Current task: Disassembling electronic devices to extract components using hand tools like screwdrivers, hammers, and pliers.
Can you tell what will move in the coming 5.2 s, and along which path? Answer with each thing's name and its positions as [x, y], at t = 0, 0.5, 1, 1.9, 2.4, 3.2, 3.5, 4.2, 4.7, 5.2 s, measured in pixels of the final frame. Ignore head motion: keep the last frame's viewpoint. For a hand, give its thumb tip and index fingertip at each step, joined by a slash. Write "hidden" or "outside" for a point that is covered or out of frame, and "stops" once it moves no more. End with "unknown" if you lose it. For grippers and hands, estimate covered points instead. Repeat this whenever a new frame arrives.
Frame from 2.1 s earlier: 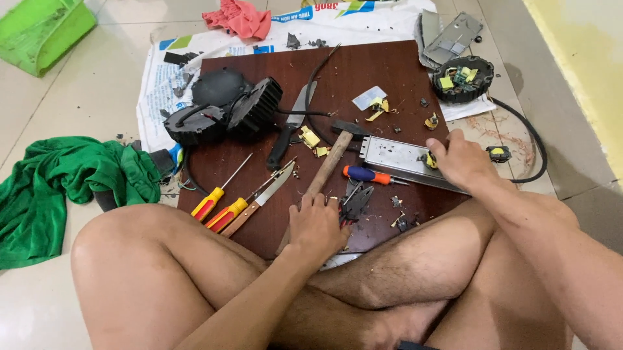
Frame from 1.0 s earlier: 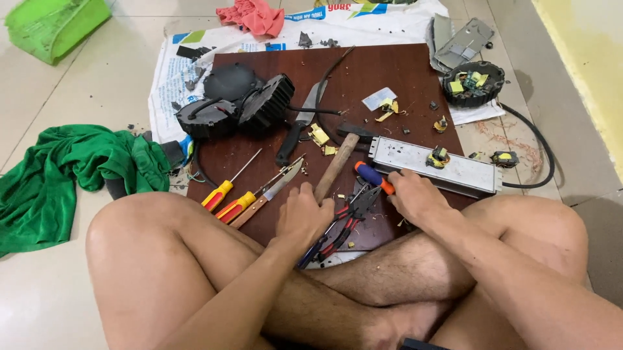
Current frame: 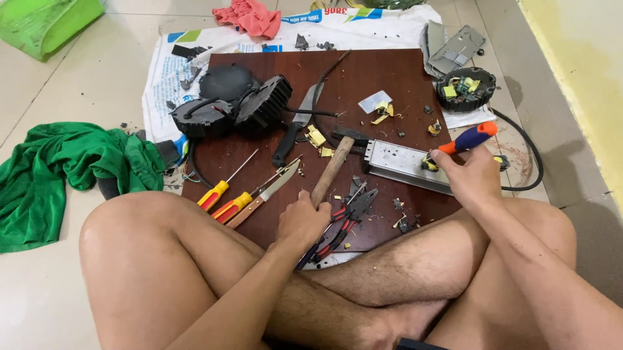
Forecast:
wooden-handled hammer: [326, 179] [324, 180] [325, 181] [331, 173] [327, 179] [333, 171] [406, 165] [386, 156] [326, 173] [330, 172]
blue and orange screwdriver: [461, 143] [460, 145] [484, 157] [498, 145] [448, 152] [447, 150] [446, 149] [452, 155] [449, 156] [390, 243]
left hand: [323, 209]/[310, 205] [323, 211]/[311, 206] [384, 188]/[375, 172] [327, 173]/[328, 181] [322, 197]/[323, 197] [338, 183]/[320, 187] [391, 199]/[384, 215] [381, 193]/[364, 204] [327, 186]/[309, 184] [334, 197]/[324, 188]
right hand: [437, 160]/[446, 153] [438, 152]/[444, 150] [468, 151]/[454, 162] [468, 142]/[475, 147] [430, 158]/[444, 154] [423, 159]/[442, 162] [423, 157]/[440, 161] [427, 157]/[441, 162] [417, 166]/[430, 177] [443, 173]/[441, 141]

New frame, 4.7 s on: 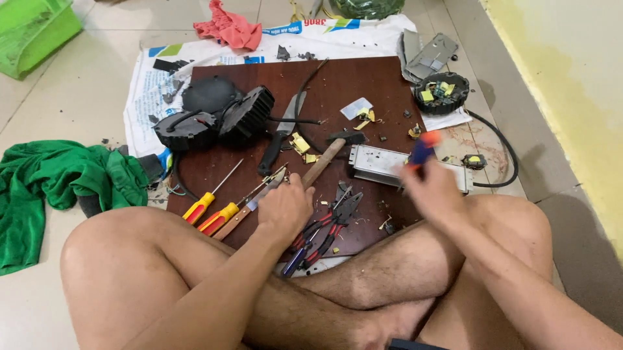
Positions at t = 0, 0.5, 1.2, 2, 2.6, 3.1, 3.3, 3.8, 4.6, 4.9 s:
blue and orange screwdriver: [420, 156] [371, 243] [371, 243] [371, 243] [371, 243] [366, 247] [369, 232] [452, 149] [415, 160] [410, 161]
small yellow-taped transformer: hidden [414, 160] [405, 186] [417, 160] [408, 164] stops
left hand: [311, 192]/[293, 191] [318, 203]/[307, 194] [398, 188]/[388, 187] [339, 211]/[324, 195] [306, 219]/[295, 212] [310, 219]/[298, 211] [309, 218]/[296, 209] stops
right hand: [395, 167]/[408, 177] [421, 173]/[417, 143] [395, 202]/[405, 182] [420, 167]/[417, 149] [366, 246]/[359, 228] [379, 238]/[373, 230] [377, 230]/[377, 218] [435, 155]/[437, 151] [416, 171]/[414, 153] [409, 171]/[409, 156]

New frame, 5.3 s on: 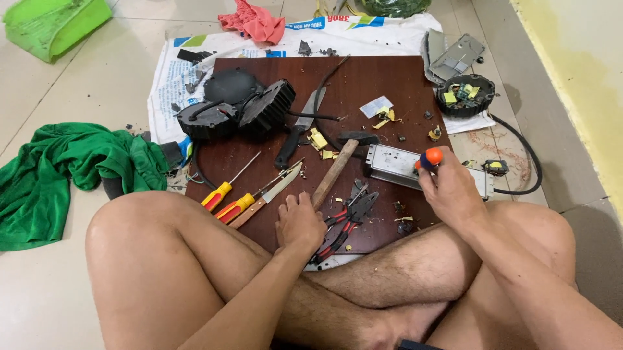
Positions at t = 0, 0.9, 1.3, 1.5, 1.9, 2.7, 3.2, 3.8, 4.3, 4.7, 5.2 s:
wooden-handled hammer: [328, 181] [405, 142] [394, 175] [409, 153] [404, 176] [372, 154] [336, 171] [332, 183] stops
blue and orange screwdriver: [429, 161] [423, 144] [428, 161] [433, 151] [434, 153] [486, 144] [403, 171] [389, 197] [379, 217] stops
small yellow-taped transformer: [428, 166] [428, 166] [428, 166] [428, 166] [428, 166] [428, 166] [428, 166] [428, 166] [424, 162] [419, 177] [410, 180]
left hand: [319, 216]/[307, 204] [383, 218]/[365, 222] [375, 225]/[358, 234] [382, 221]/[363, 229] [383, 224]/[364, 232] [357, 189]/[347, 203] [357, 193]/[345, 179] [373, 210]/[372, 209] [389, 200]/[387, 198] [430, 192]/[405, 175] [411, 182]/[401, 174]
right hand: [422, 172]/[429, 161] [420, 163]/[428, 141] [425, 174]/[435, 162] [427, 168]/[440, 158] [430, 169]/[442, 150] [474, 146]/[468, 147] [393, 185]/[397, 184] [387, 204]/[398, 209] [420, 168]/[427, 158] [429, 182]/[426, 181] [436, 182]/[430, 184]

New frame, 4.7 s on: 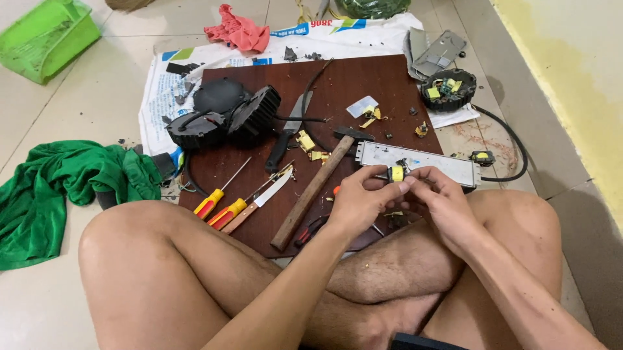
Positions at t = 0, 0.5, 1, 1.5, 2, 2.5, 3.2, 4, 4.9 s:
small yellow-taped transformer: [396, 174] [388, 177] [381, 174] [391, 182] [449, 146] [429, 136] stops
round black housing with parts: [448, 89] [448, 89] [448, 89] [448, 89] [448, 89] [448, 89] [448, 89] [453, 102] [457, 102]
left hand: [407, 188]/[385, 173] [388, 180]/[382, 172] [383, 180]/[378, 172] [399, 187]/[379, 180] [343, 208]/[342, 231] [331, 227]/[331, 236] [388, 173]/[389, 152] stops
right hand: [407, 178]/[405, 178] [414, 177]/[409, 180] [404, 181]/[401, 179] [402, 184]/[389, 173] [456, 138]/[449, 146] [448, 145]/[445, 145] [424, 114]/[422, 111] [443, 117]/[440, 108] [450, 131]/[442, 116]

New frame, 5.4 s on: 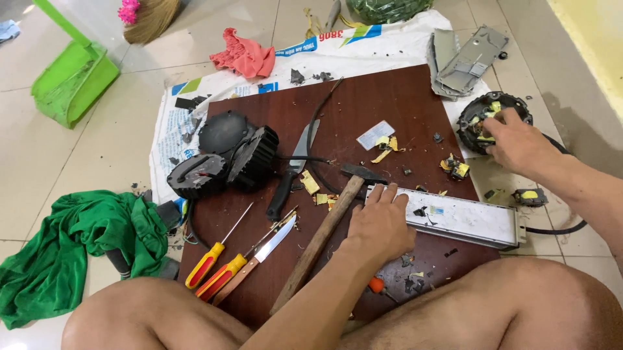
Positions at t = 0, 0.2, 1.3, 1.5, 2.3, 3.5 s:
small yellow-taped transformer: hidden [493, 137] [443, 176] [426, 203] [368, 185] [404, 202]
left hand: [405, 233]/[400, 200] [407, 235]/[401, 199] [406, 246]/[400, 219] [386, 257]/[383, 256] [344, 311]/[341, 275] [303, 282]/[294, 268]
right hand: [492, 151]/[488, 132] [488, 152]/[500, 126] [441, 183]/[440, 161] [422, 217]/[429, 187] [361, 194]/[373, 180] [390, 206]/[413, 192]

